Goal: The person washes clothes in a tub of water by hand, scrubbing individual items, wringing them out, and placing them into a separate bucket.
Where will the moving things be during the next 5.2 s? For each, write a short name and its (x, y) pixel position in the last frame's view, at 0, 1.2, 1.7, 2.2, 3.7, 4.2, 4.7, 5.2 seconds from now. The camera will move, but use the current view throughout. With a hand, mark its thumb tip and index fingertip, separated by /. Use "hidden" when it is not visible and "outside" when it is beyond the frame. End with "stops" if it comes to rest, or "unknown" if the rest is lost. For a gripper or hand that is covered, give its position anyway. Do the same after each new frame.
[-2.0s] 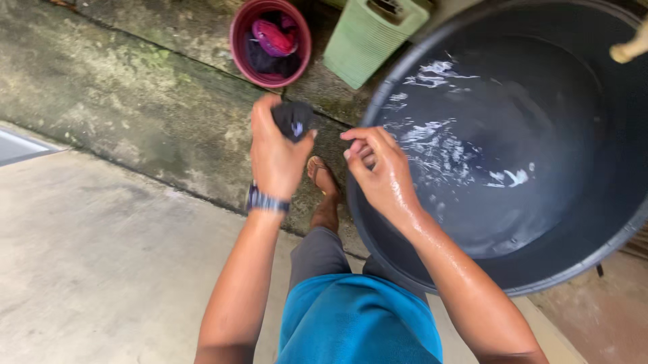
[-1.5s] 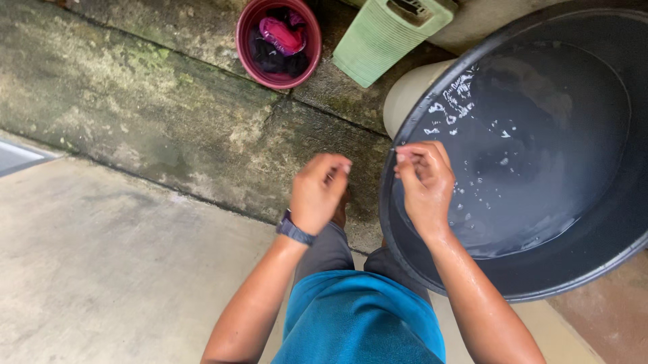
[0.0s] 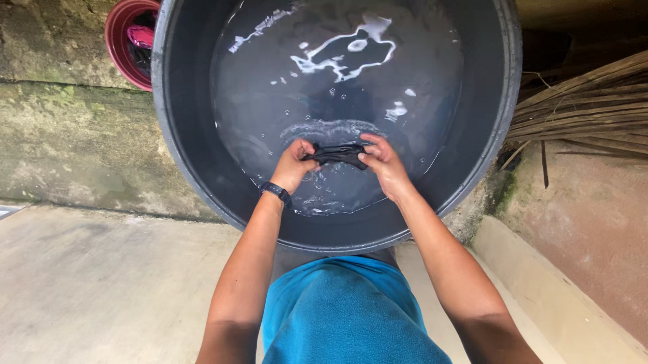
black sock with white dotted pattern: (336, 155) (356, 129) (363, 141) (370, 165) (367, 134) (349, 139) (370, 133) (357, 145)
left hand: (317, 164)/(311, 155) (296, 136)/(293, 129) (345, 152)/(342, 151) (396, 182)/(385, 179) (377, 137)/(370, 149) (336, 131)/(328, 126) (383, 146)/(380, 137) (346, 113)/(335, 123)
right hand: (359, 160)/(360, 137) (395, 154)/(399, 148) (366, 164)/(368, 155) (360, 131)/(348, 131) (360, 122)/(357, 132) (372, 117)/(367, 129) (366, 111)/(358, 118) (370, 118)/(361, 125)

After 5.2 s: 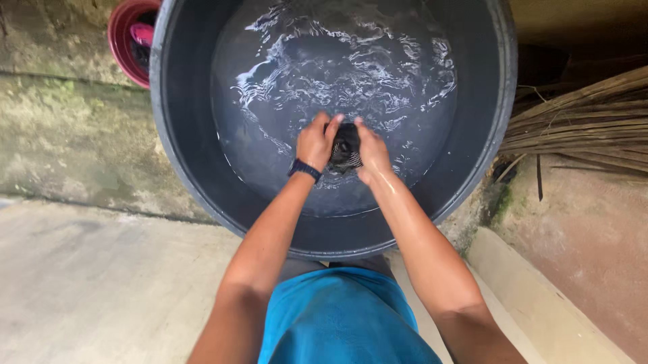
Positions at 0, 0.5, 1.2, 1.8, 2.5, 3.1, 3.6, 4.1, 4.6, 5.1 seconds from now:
black sock with white dotted pattern: (345, 148) (364, 137) (341, 134) (363, 146) (357, 149) (345, 134) (334, 154) (337, 164) (332, 167) (329, 170)
left hand: (335, 117)/(324, 126) (386, 149)/(374, 152) (323, 128)/(322, 118) (366, 136)/(365, 135) (358, 117)/(354, 121) (342, 142)/(339, 128) (337, 183)/(343, 111) (337, 189)/(336, 173) stops
right hand: (359, 122)/(350, 128) (354, 111)/(358, 125) (360, 121)/(363, 124) (357, 119)/(347, 125) (356, 127)/(350, 129) (344, 152)/(347, 128) (342, 160)/(331, 137) (343, 179)/(335, 152) (326, 206)/(327, 210) (337, 173)/(332, 162)

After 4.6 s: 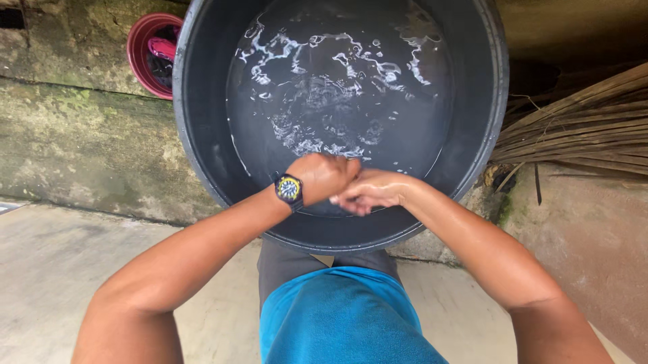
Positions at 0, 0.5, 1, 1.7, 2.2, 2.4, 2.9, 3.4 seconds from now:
black sock with white dotted pattern: (340, 167) (336, 172) (349, 193) (341, 172) (347, 171) (323, 165) (133, 130) (45, 67)
left hand: (348, 178)/(345, 171) (343, 187)/(343, 176) (342, 198)/(365, 183) (343, 180)/(335, 177) (352, 183)/(343, 172) (323, 182)/(311, 165) (122, 142)/(93, 115) (97, 145)/(95, 135)
right hand: (334, 203)/(334, 209) (345, 172)/(341, 161) (347, 203)/(351, 216) (349, 166)/(342, 149) (356, 171)/(348, 158) (324, 172)/(322, 152) (171, 158)/(166, 147) (138, 145)/(136, 138)

